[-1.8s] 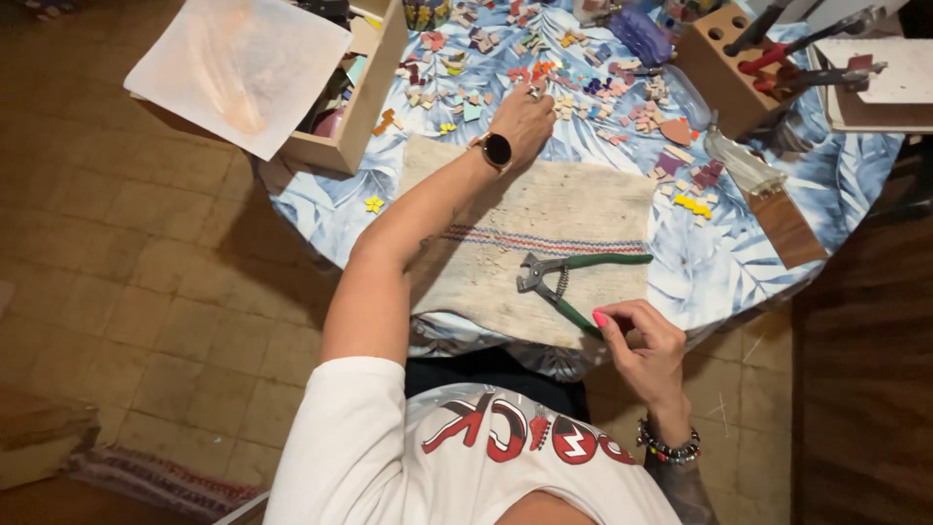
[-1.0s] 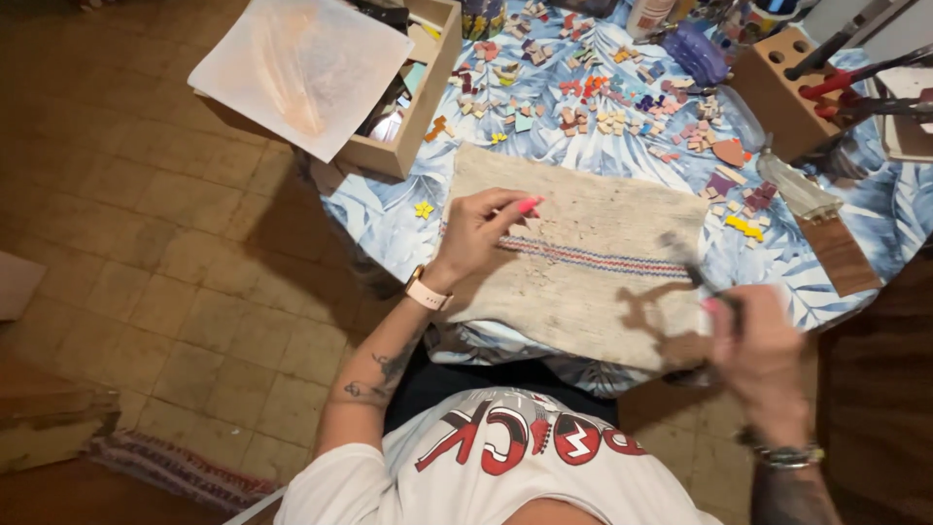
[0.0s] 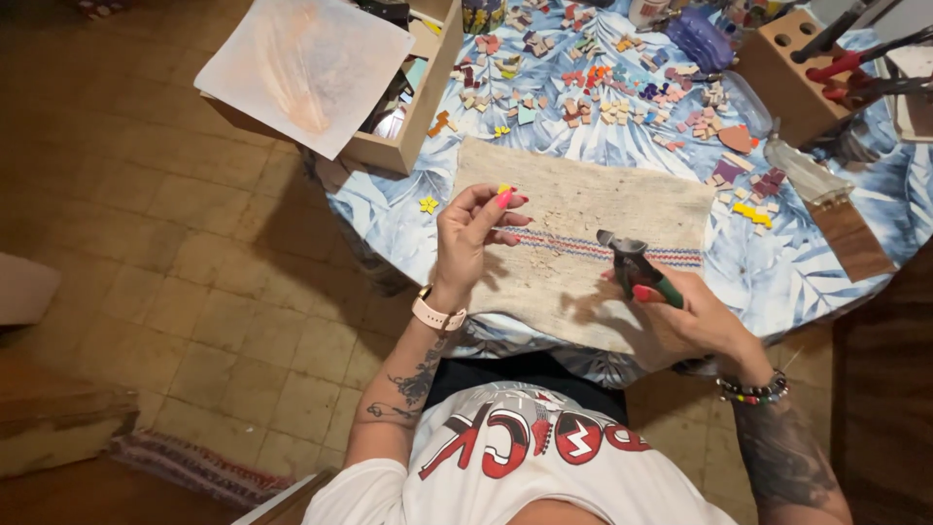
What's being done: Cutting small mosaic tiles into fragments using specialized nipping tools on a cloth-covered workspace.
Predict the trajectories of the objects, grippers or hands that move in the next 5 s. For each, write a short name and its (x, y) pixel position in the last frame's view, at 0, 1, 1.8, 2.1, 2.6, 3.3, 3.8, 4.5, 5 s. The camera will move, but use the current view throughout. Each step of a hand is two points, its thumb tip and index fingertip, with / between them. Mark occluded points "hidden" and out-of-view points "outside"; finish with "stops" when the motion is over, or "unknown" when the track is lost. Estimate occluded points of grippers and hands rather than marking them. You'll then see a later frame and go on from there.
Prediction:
green-handled tile nippers: (634, 268) (635, 219) (576, 288) (580, 275) (588, 260) (585, 224) (588, 228) (590, 229) (579, 206)
small yellow tile piece: (504, 188) (537, 224) (558, 260) (554, 253) (547, 240) (537, 220) (539, 224) (539, 228) hidden
left hand: (502, 194)/(508, 190) (533, 228)/(533, 235) (549, 258)/(554, 269) (551, 252)/(556, 274) (551, 252)/(550, 271) (531, 209)/(525, 236) (535, 215)/(527, 236) (535, 221)/(528, 243) (539, 237)/(533, 268)
right hand: (643, 303)/(629, 271) (580, 254)/(599, 248) (552, 292)/(568, 257) (579, 278)/(569, 249) (575, 268)/(581, 246) (619, 245)/(609, 217) (614, 245)/(609, 218) (613, 243)/(609, 231) (543, 254)/(544, 235)

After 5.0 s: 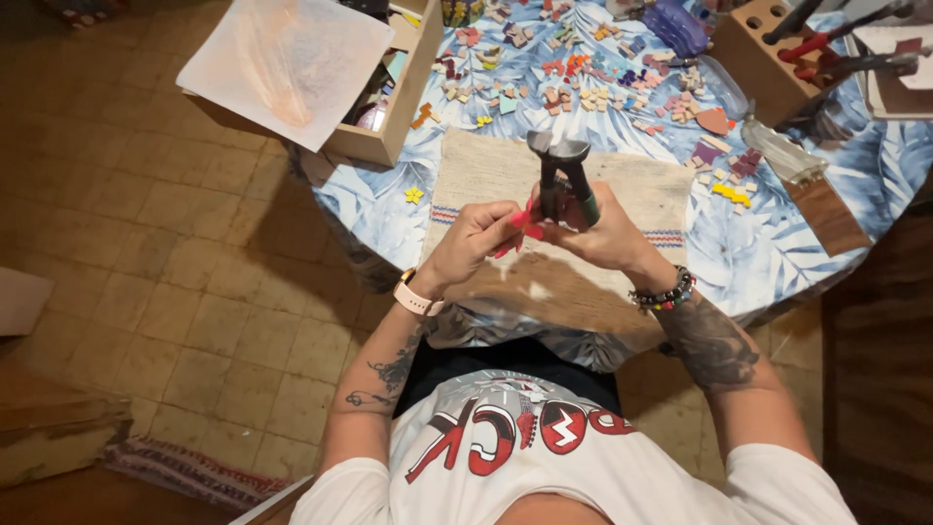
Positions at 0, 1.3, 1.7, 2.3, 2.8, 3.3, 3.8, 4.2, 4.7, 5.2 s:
green-handled tile nippers: (561, 179) (556, 184) (563, 194) (559, 200) (556, 204) (556, 206) stops
small yellow tile piece: hidden (504, 184) (517, 181) (520, 192) hidden hidden hidden hidden hidden (517, 206)
left hand: (523, 212)/(519, 244) (494, 174)/(502, 201) (506, 170)/(508, 198) (514, 182)/(513, 204) (514, 190)/(508, 210) (520, 195)/(508, 212) (519, 192)/(509, 213) (519, 201)/(508, 215) (513, 202)/(507, 216) (510, 203)/(512, 215)
right hand: (528, 228)/(527, 210) (573, 203)/(563, 187) (586, 214)/(573, 187) (578, 219)/(578, 197) (579, 216)/(586, 201) (570, 217)/(574, 202) (572, 228)/(579, 207) (567, 225)/(575, 204) stops

